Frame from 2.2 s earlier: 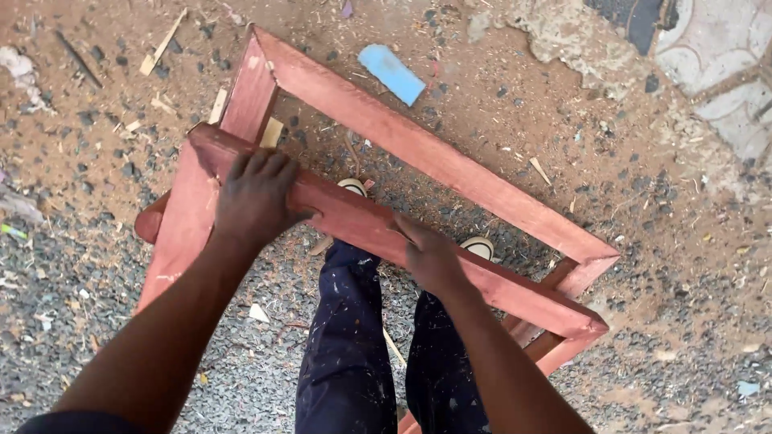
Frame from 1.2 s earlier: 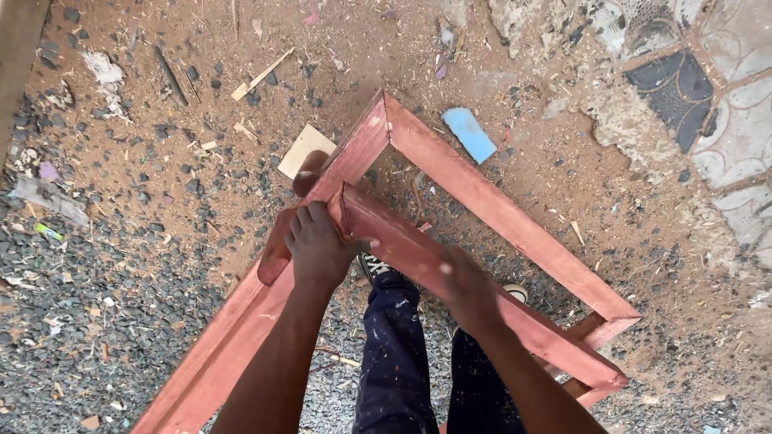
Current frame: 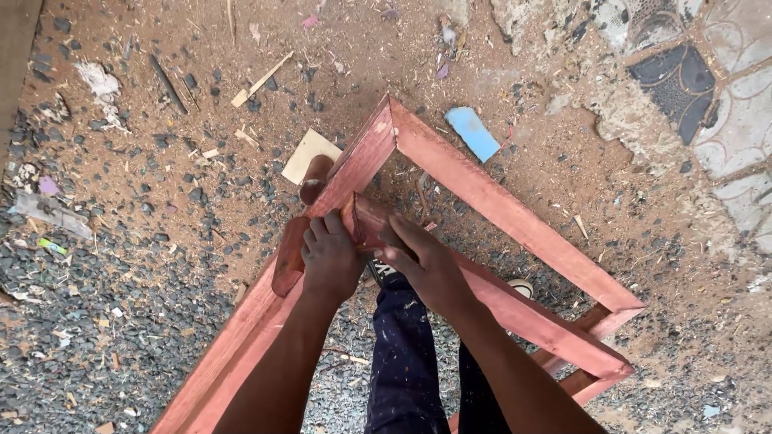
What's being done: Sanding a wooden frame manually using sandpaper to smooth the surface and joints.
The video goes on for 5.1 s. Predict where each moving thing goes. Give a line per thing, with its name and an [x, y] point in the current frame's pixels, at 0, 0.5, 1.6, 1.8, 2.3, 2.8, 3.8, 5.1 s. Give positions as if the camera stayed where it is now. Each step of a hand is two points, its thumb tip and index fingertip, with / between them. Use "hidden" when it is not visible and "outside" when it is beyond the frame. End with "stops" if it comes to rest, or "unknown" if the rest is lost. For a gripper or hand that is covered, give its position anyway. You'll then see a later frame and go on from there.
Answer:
dark brown sandpaper: [396, 239] [380, 219] [368, 203] [372, 225] [351, 194] [354, 197] [367, 218] [414, 230]
right hand: [390, 247]/[392, 214] [384, 216]/[379, 195] [374, 196]/[367, 187] [376, 217]/[368, 197] [348, 186]/[340, 179] [351, 193]/[347, 183] [378, 231]/[380, 203] [416, 235]/[406, 211]

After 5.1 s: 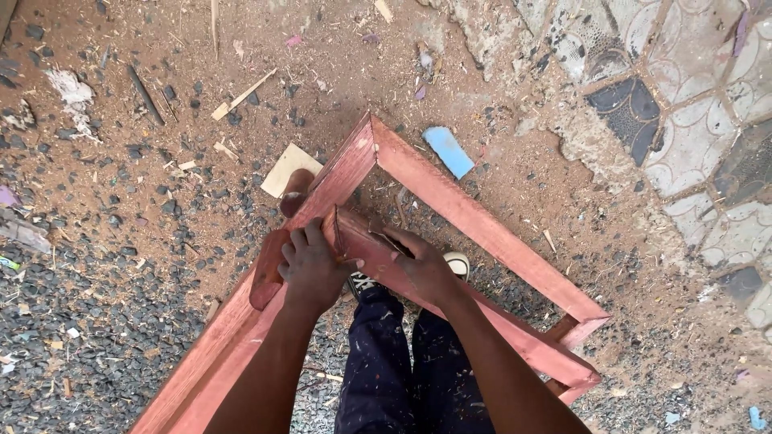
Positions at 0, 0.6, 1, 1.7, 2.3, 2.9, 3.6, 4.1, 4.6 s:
dark brown sandpaper: [393, 244] [489, 183] [431, 122] [413, 257] [386, 251] [427, 263] [405, 255] [403, 259] [420, 258]
blue-backed sandpaper: [449, 152] [449, 152] [435, 113] hidden hidden hidden hidden hidden hidden
left hand: [362, 262]/[317, 222] [466, 212]/[450, 191] [439, 203]/[430, 191] [315, 210]/[306, 253] [310, 221]/[315, 253] [306, 221]/[313, 249] [309, 225]/[311, 256] [307, 224]/[313, 247] [307, 223]/[314, 245]
right hand: [396, 248]/[386, 224] [496, 187]/[503, 184] [452, 133]/[457, 132] [422, 268]/[405, 248] [384, 252]/[382, 226] [436, 264]/[431, 250] [400, 263]/[403, 236] [389, 267]/[401, 234] [417, 264]/[419, 241]

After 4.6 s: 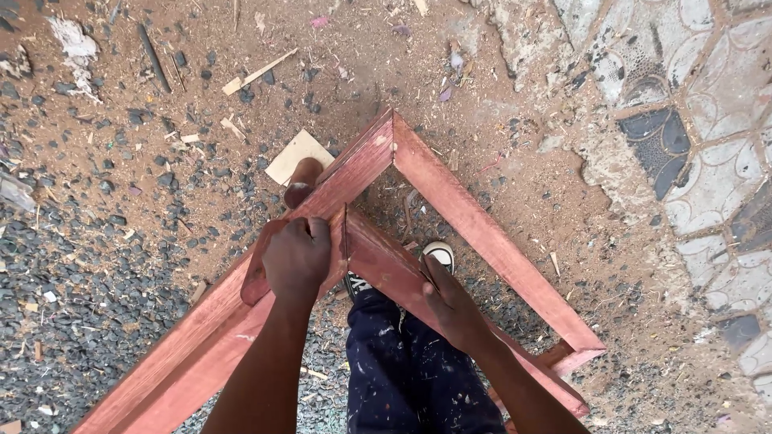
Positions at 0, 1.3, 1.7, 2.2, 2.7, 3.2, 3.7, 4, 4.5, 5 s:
dark brown sandpaper: [428, 272] [397, 266] [360, 237] [353, 236] [473, 295] [452, 296] [449, 301] [459, 302] [465, 297] [445, 304]
blue-backed sandpaper: hidden [393, 257] [352, 233] [342, 236] [469, 292] [449, 296] [447, 300] [458, 301] [467, 297] hidden
left hand: [312, 221]/[316, 243] [314, 221]/[315, 241] [310, 222]/[315, 241] [312, 220]/[315, 242] [364, 243]/[314, 217] [372, 239]/[335, 215] [404, 264]/[345, 228] [374, 243]/[348, 211] [413, 310]/[422, 290] [383, 283]/[370, 229]
right hand: [426, 280]/[429, 253] [396, 242]/[401, 200] [344, 237]/[372, 189] [333, 222]/[363, 171] [456, 281]/[485, 250] [435, 280]/[459, 251] [444, 295]/[461, 255] [455, 298]/[460, 294] [460, 300]/[460, 301] [437, 318]/[439, 281]

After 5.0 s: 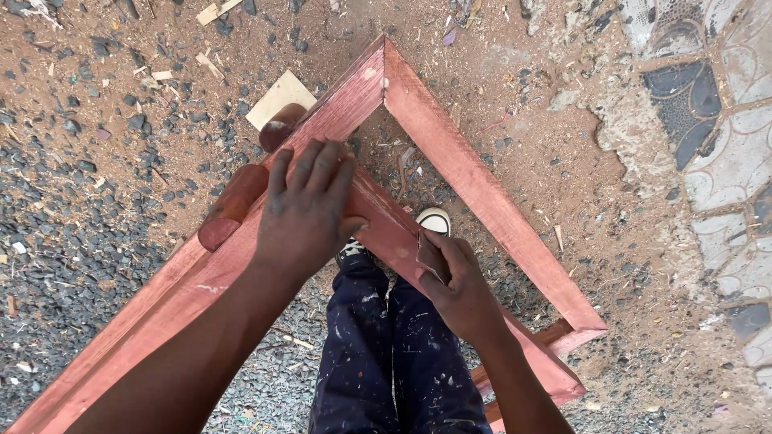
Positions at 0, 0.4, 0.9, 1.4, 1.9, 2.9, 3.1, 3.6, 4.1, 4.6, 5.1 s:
dark brown sandpaper: [433, 257] [395, 237] [391, 245] [390, 245] [346, 207] [344, 204] [376, 216] [335, 187] [376, 213] [376, 225] [437, 253]
left hand: [364, 230]/[349, 164] [356, 203]/[311, 131] [361, 200]/[320, 152] [350, 197]/[309, 140] [349, 191]/[319, 166] [355, 194]/[317, 152] [358, 195]/[317, 152] [349, 188]/[318, 161] [351, 195]/[318, 157] [356, 194]/[312, 166] [355, 193]/[315, 154]
right hand: [422, 271]/[428, 232] [389, 243]/[391, 211] [391, 246]/[387, 218] [390, 266]/[402, 221] [366, 229]/[364, 180] [357, 219]/[356, 178] [383, 222]/[367, 218] [347, 214]/[345, 163] [385, 230]/[384, 191] [389, 254]/[391, 203] [446, 275]/[442, 239]

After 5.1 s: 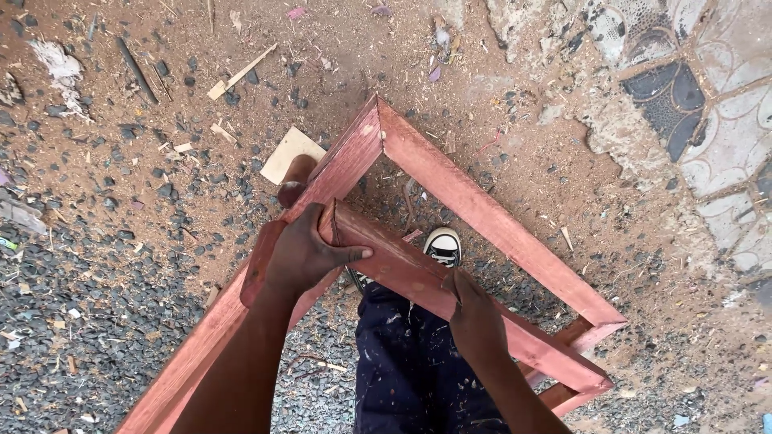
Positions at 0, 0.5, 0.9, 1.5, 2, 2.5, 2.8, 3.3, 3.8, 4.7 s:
dark brown sandpaper: [451, 285] [432, 246] [401, 233] [372, 221] [397, 230] [415, 236] [377, 208] [352, 194] [356, 198] [332, 176]
blue-backed sandpaper: hidden [426, 237] [397, 222] [366, 211] [390, 218] [410, 226] [373, 197] [351, 186] [357, 189] [330, 168]
right hand: [462, 304]/[454, 271] [422, 250]/[419, 204] [390, 237]/[393, 190] [362, 222]/[365, 176] [382, 231]/[384, 191] [399, 240]/[409, 195] [361, 222]/[372, 167] [343, 197]/[356, 155] [391, 230]/[396, 209] [324, 176]/[331, 155]

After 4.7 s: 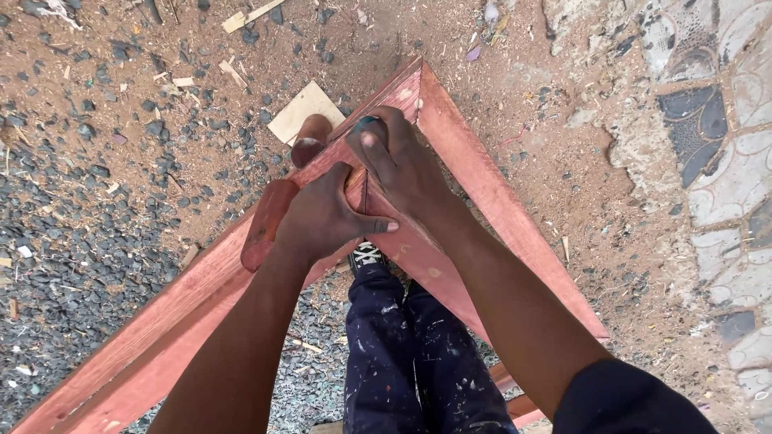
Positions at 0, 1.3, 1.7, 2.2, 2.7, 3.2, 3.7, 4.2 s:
dark brown sandpaper: [368, 135] [410, 180] [425, 199] [427, 236] [435, 259] [436, 268] [473, 291] [470, 271]
blue-backed sandpaper: [368, 127] [412, 172] [427, 192] [431, 222] [435, 252] [434, 261] [451, 262] [468, 262]
left hand: [398, 225]/[358, 182] [336, 175]/[340, 191] [335, 177]/[340, 186] [332, 178]/[338, 187] [329, 177]/[326, 199] [330, 176]/[334, 169] [460, 312]/[470, 286] [401, 228]/[404, 214]
right hand: [362, 132]/[369, 113] [394, 166]/[405, 135] [425, 203]/[433, 173] [433, 239]/[431, 208] [446, 292]/[442, 238] [440, 309]/[449, 254] [467, 299]/[479, 264] [446, 291]/[478, 261]

